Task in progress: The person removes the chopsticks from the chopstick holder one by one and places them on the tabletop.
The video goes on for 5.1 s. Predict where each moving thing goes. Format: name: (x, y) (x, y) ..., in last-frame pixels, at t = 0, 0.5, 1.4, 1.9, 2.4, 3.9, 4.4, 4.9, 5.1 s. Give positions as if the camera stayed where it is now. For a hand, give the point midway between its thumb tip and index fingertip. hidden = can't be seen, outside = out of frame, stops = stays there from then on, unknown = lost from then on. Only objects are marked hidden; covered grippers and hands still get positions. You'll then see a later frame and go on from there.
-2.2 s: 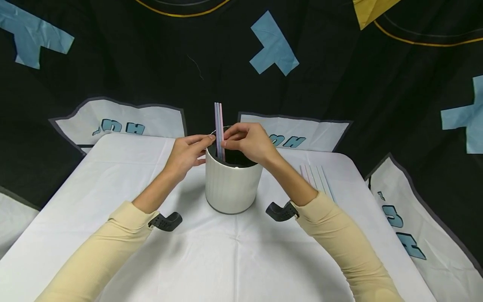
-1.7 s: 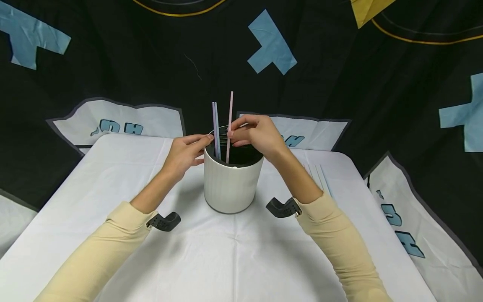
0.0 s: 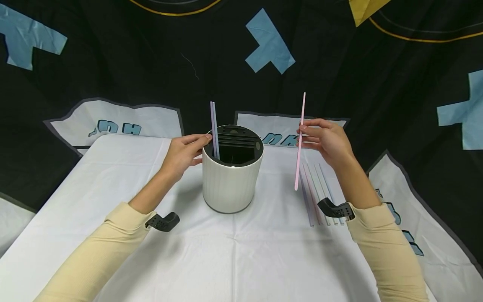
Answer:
pink straw-like chopstick: (300, 141) (300, 174) (298, 194) stops
light blue straw-like chopstick: (216, 132) (216, 132) (216, 132) (216, 132) (216, 132) (225, 125) (245, 106) (285, 99) (292, 120)
right hand: (302, 125) (301, 160) (301, 176) (289, 142) (240, 131) (225, 128) (249, 99) (291, 85) (297, 103)

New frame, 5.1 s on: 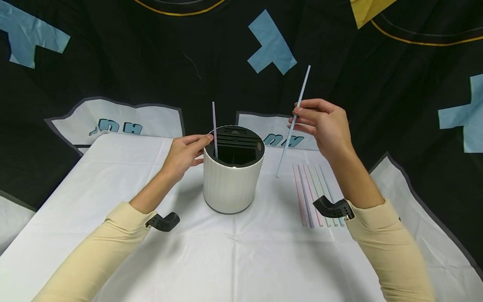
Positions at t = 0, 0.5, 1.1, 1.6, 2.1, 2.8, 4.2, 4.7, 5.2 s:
light blue straw-like chopstick: (294, 121) (300, 164) (295, 189) (294, 196) stops
purple straw-like chopstick: (215, 130) (215, 130) (215, 130) (215, 130) (215, 130) (215, 130) (230, 125) (252, 110) (286, 112)
right hand: (298, 105) (302, 150) (296, 174) (295, 178) (297, 175) (251, 129) (230, 129) (256, 100) (290, 95)

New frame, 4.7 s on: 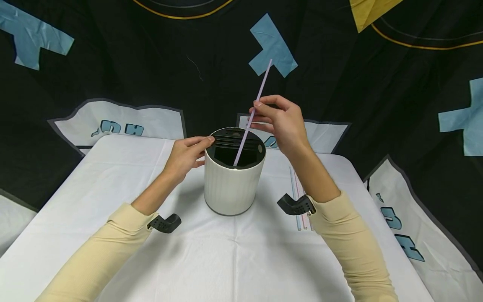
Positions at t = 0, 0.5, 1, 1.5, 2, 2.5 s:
purple straw-like chopstick: (253, 112) (286, 114) (294, 153) (293, 179) (291, 191) (291, 197)
right hand: (257, 102) (290, 97) (296, 138) (295, 166) (290, 176) unknown

